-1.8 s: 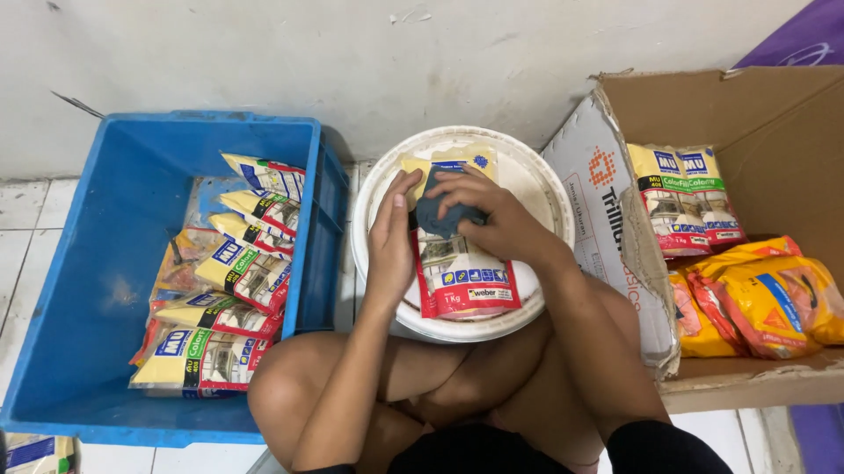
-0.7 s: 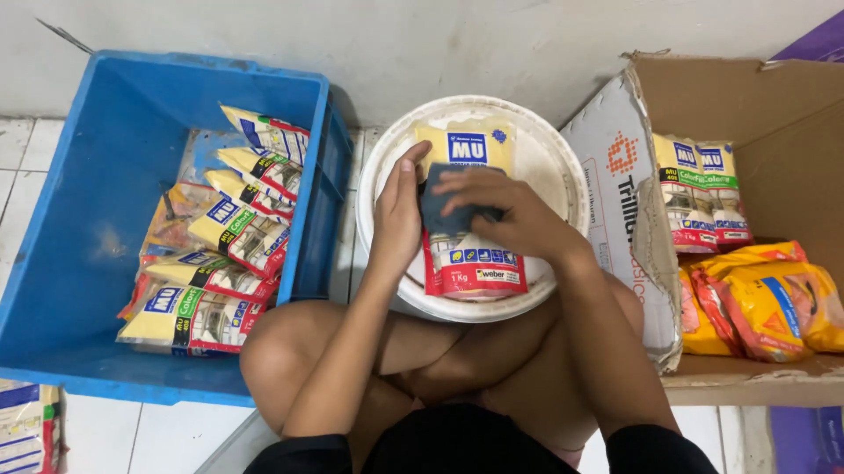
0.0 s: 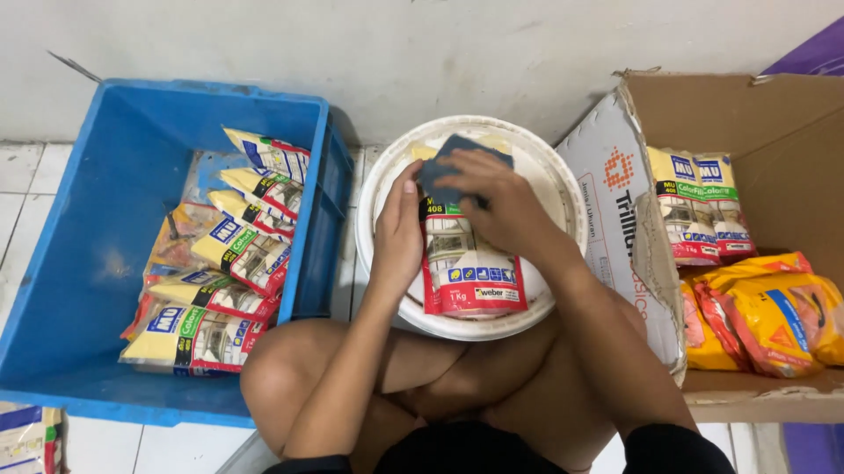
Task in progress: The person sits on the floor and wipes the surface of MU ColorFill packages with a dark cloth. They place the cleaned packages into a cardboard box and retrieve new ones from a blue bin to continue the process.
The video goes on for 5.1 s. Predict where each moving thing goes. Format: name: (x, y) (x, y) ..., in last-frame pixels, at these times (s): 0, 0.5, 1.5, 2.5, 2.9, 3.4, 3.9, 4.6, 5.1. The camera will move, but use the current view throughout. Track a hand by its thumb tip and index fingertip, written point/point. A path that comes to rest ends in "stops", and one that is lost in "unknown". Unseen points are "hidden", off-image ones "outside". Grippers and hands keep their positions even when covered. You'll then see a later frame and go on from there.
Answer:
dark blue-grey cloth: (460, 170) (476, 172) (464, 203) (465, 200) (477, 223) (472, 173) (466, 170) (467, 184) (480, 187)
left hand: (407, 179)/(421, 156) (406, 181)/(424, 158) (404, 173)/(423, 152) (409, 183)/(426, 161) (411, 185)/(430, 162) (410, 185)/(430, 165) (417, 187)/(436, 169) stops
right hand: (456, 200)/(441, 187) (481, 216)/(441, 195) (460, 199)/(451, 169) (459, 213)/(436, 197) (469, 243)/(453, 223) (469, 199)/(459, 176) (469, 205)/(451, 181) (472, 213)/(458, 194) (481, 213)/(468, 192)

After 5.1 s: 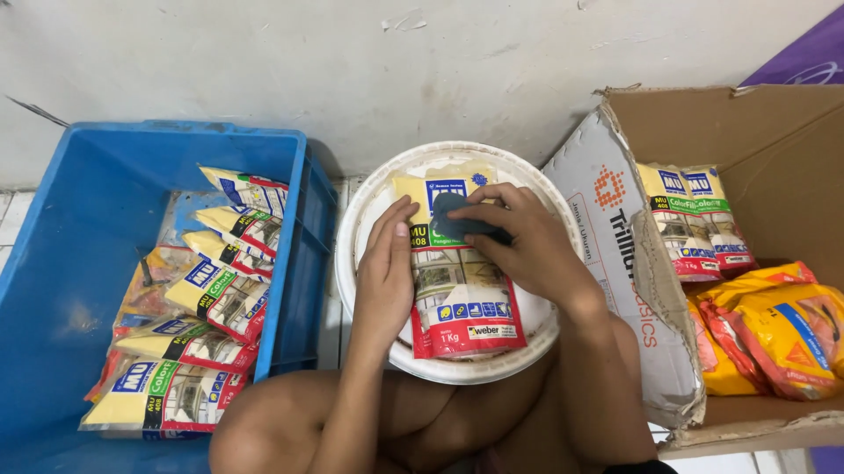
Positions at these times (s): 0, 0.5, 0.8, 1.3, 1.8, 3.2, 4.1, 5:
dark blue-grey cloth: (464, 219) (459, 247) (472, 221) (466, 276) (468, 238) (476, 230) (456, 250) (454, 265)
left hand: (396, 223)/(417, 203) (411, 227)/(422, 199) (423, 234)/(438, 201) (417, 232)/(433, 203) (416, 233)/(435, 205) (420, 231)/(435, 203) (413, 231)/(416, 193) (378, 227)/(391, 194)
right hand: (467, 247)/(453, 225) (462, 278)/(447, 259) (476, 257)/(460, 238) (468, 294)/(450, 273) (469, 261)/(459, 234) (479, 223)/(472, 199) (447, 287)/(421, 250) (450, 307)/(422, 279)

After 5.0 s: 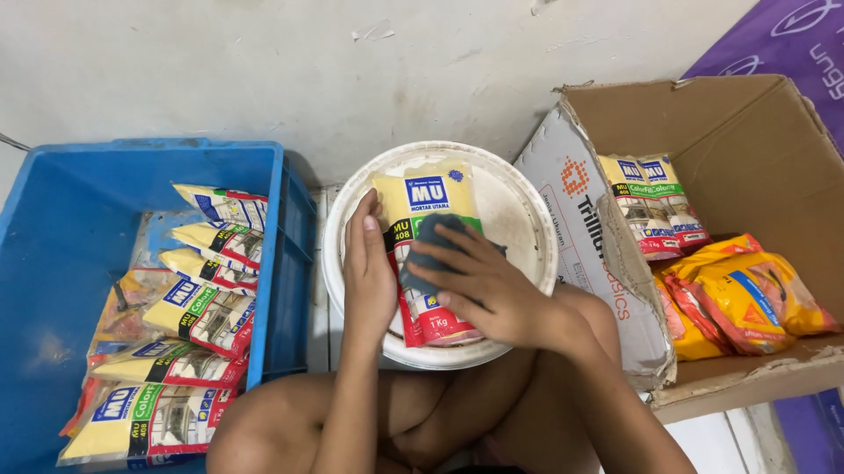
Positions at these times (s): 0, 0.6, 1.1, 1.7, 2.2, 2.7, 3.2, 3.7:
dark blue-grey cloth: (439, 254) (414, 186) (445, 251) (429, 306) (409, 244) (406, 189) (429, 189) (457, 296)
left hand: (365, 222)/(373, 193) (365, 222)/(377, 194) (366, 222)/(380, 194) (361, 219)/(378, 195) (347, 222)/(378, 196) (403, 227)/(388, 191) (415, 232)/(395, 193) (408, 230)/(402, 195)
right hand: (438, 293)/(409, 270) (404, 218)/(386, 191) (445, 295)/(415, 269) (427, 354)/(392, 336) (396, 288)/(385, 281) (389, 213)/(379, 205) (418, 216)/(400, 190) (455, 331)/(423, 297)

